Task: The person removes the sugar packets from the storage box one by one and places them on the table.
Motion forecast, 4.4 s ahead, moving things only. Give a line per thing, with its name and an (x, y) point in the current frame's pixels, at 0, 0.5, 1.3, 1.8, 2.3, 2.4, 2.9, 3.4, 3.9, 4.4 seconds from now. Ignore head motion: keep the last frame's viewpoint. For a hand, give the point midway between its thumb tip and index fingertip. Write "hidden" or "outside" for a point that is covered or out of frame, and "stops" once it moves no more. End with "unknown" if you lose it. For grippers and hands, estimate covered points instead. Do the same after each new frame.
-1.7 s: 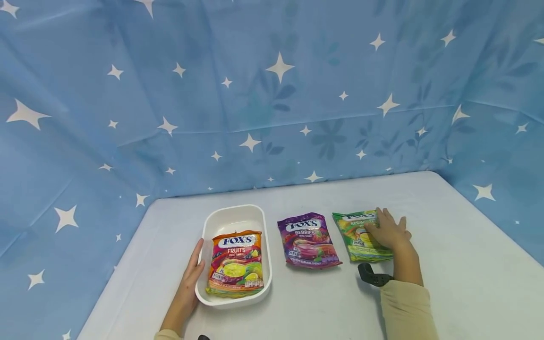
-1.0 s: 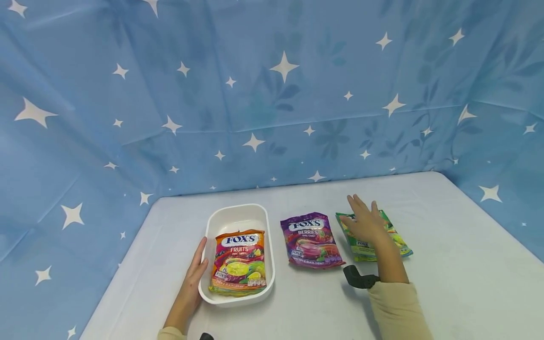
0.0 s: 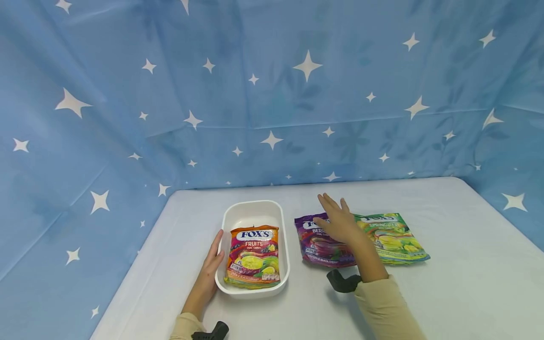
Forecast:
right hand: (322, 208) (306, 208) (267, 225) (256, 235) (258, 239) (262, 239) (267, 237) (266, 234) (261, 232) (262, 232)

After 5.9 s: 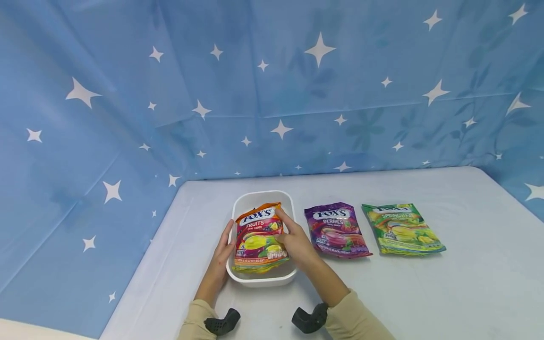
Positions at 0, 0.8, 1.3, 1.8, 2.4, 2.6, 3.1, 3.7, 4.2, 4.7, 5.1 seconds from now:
orange Fox's Fruits candy packet: (259, 238) (266, 233) (270, 237) (280, 239) (291, 238) (302, 234) (318, 237) (337, 239) (353, 242) (366, 253) (372, 260)
right hand: (280, 222) (287, 218) (292, 221) (301, 222) (315, 219) (327, 216) (344, 219) (364, 219) (381, 222) (394, 233) (399, 239)

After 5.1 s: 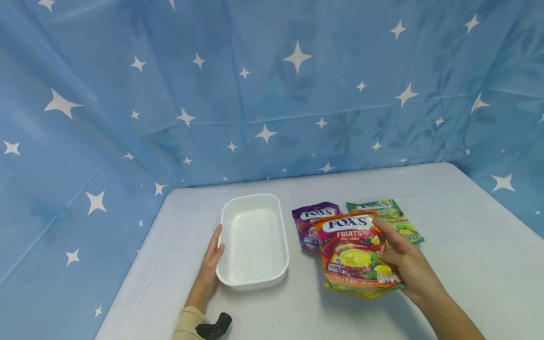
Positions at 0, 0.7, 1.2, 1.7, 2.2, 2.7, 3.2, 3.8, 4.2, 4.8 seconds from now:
orange Fox's Fruits candy packet: (356, 254) (367, 269) (378, 282) (382, 292) (382, 295) (378, 300) (378, 302) (381, 304) stops
right hand: (380, 232) (392, 249) (404, 261) (409, 270) (408, 275) (404, 279) (404, 283) (405, 285) (400, 285) unknown

